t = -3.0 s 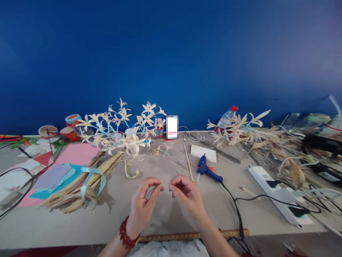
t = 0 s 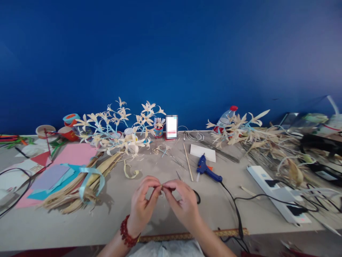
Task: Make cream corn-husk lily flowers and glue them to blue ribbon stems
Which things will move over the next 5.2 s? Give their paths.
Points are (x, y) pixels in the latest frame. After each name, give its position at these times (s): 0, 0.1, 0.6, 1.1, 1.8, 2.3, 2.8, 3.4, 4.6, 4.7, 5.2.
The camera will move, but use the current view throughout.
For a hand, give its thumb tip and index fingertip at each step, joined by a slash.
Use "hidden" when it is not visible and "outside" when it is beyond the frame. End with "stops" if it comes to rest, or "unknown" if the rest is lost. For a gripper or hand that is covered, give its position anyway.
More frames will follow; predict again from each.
left hand: (158, 188)/(161, 189) (159, 188)/(161, 188) (160, 187)/(162, 189) (161, 187)/(163, 190) (161, 188)/(163, 191) (164, 187)/(164, 183) (162, 187)/(165, 187) stops

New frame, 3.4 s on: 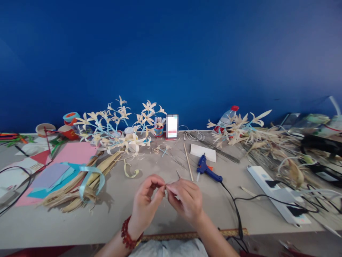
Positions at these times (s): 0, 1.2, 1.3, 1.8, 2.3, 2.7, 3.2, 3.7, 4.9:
left hand: (163, 186)/(164, 187) (162, 188)/(167, 188) (162, 188)/(166, 188) (162, 189)/(166, 187) (160, 189)/(162, 185) (159, 189)/(162, 186) (160, 190)/(163, 185) stops
right hand: (170, 189)/(165, 190) (171, 190)/(167, 192) (171, 190)/(168, 192) (173, 188)/(169, 190) (173, 188)/(169, 191) (171, 192)/(169, 191) (170, 192)/(169, 195) (170, 193)/(170, 197) (170, 195)/(165, 195)

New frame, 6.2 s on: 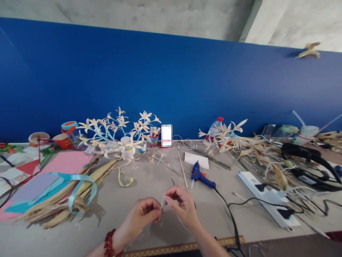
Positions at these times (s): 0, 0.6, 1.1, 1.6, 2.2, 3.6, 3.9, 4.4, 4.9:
thin cream corn-husk strip: (162, 203) (163, 196) (163, 194) (157, 186) (149, 177) (147, 177) (148, 177) (152, 180) (154, 179)
left hand: (163, 211)/(160, 215) (163, 196)/(163, 199) (164, 193)/(163, 196) (157, 184)/(157, 189) (149, 175)/(149, 179) (148, 175)/(148, 178) (148, 175)/(148, 178) (152, 180)/(152, 182) (152, 181)/(154, 178)
right hand: (166, 196)/(165, 198) (165, 196)/(164, 195) (165, 193)/(164, 194) (178, 169)/(177, 169) (168, 176)/(168, 174) unknown

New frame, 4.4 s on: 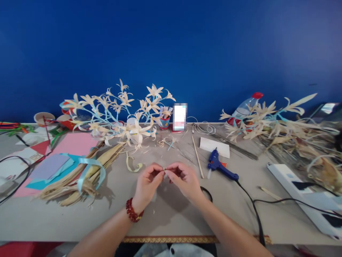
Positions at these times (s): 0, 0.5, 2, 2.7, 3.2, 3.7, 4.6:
thin cream corn-husk strip: (164, 171) (166, 170) (164, 171) (164, 172) (163, 172) (163, 173) (164, 181)
left hand: (164, 172)/(164, 173) (164, 173)/(166, 169) (160, 167)/(160, 165) (161, 169)/(161, 167) (161, 168)/(160, 166) (161, 170)/(162, 168) (163, 174)/(164, 176)
right hand: (167, 172)/(166, 171) (168, 172)/(169, 174) (167, 175)/(166, 178) (168, 174)/(167, 179) (166, 175)/(165, 178) (165, 176)/(166, 180) (164, 178)/(166, 183)

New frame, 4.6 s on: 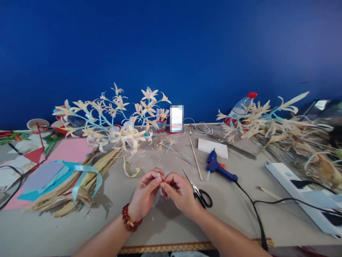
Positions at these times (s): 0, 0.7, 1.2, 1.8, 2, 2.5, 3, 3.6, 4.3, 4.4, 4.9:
blue hot glue gun: (216, 166) (216, 166) (216, 166) (216, 166) (216, 166) (216, 166) (216, 166) (216, 166) (216, 166) (218, 166) (243, 163)
thin cream corn-husk strip: (161, 186) (163, 195) (164, 190) (164, 183) (164, 181) (163, 183) (163, 182) (164, 179) (165, 177) (164, 176) (163, 174)
thin floral wire: (164, 183) (166, 187) (168, 181) (167, 177) (168, 177) (167, 178) (167, 177) (185, 162) stops
left hand: (160, 179)/(161, 182) (166, 187)/(166, 188) (166, 183)/(165, 186) (164, 181)/(162, 183) (164, 180)/(163, 184) (165, 180)/(163, 184) (164, 180)/(165, 184) (164, 178)/(165, 182) (165, 179)/(166, 181) (165, 178)/(165, 180) (163, 176)/(164, 179)
right hand: (161, 183)/(164, 188) (166, 185)/(163, 185) (167, 182)/(168, 181) (166, 179)/(164, 176) (167, 177)/(165, 176) (166, 180)/(166, 179) (165, 178)/(166, 178) (195, 170)/(193, 172) (218, 172)/(219, 160) (218, 171)/(218, 164) (234, 165)/(223, 163)

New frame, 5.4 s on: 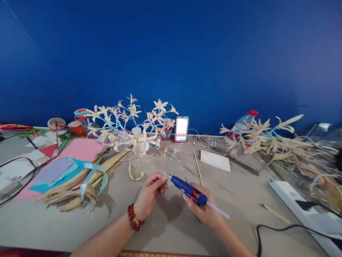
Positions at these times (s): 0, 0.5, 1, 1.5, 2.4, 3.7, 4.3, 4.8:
blue hot glue gun: (190, 191) (192, 194) (189, 199) (188, 202) (188, 205) (224, 179) (221, 175) (222, 176)
thin cream corn-husk strip: (165, 177) (165, 179) (163, 186) (163, 187) (163, 188) (168, 182) (155, 171) (153, 168)
left hand: (166, 178)/(166, 181) (166, 180)/(165, 183) (167, 182)/(166, 185) (167, 184)/(166, 185) (167, 185)/(166, 186) (169, 184)/(167, 187) (157, 174)/(156, 175) (154, 171)/(154, 173)
right hand: (185, 196)/(187, 199) (187, 198)/(188, 198) (188, 202)/(186, 197) (186, 202)/(185, 199) (190, 196)/(187, 197) (221, 184)/(224, 179) (224, 178)/(225, 170) (166, 156)/(164, 157)

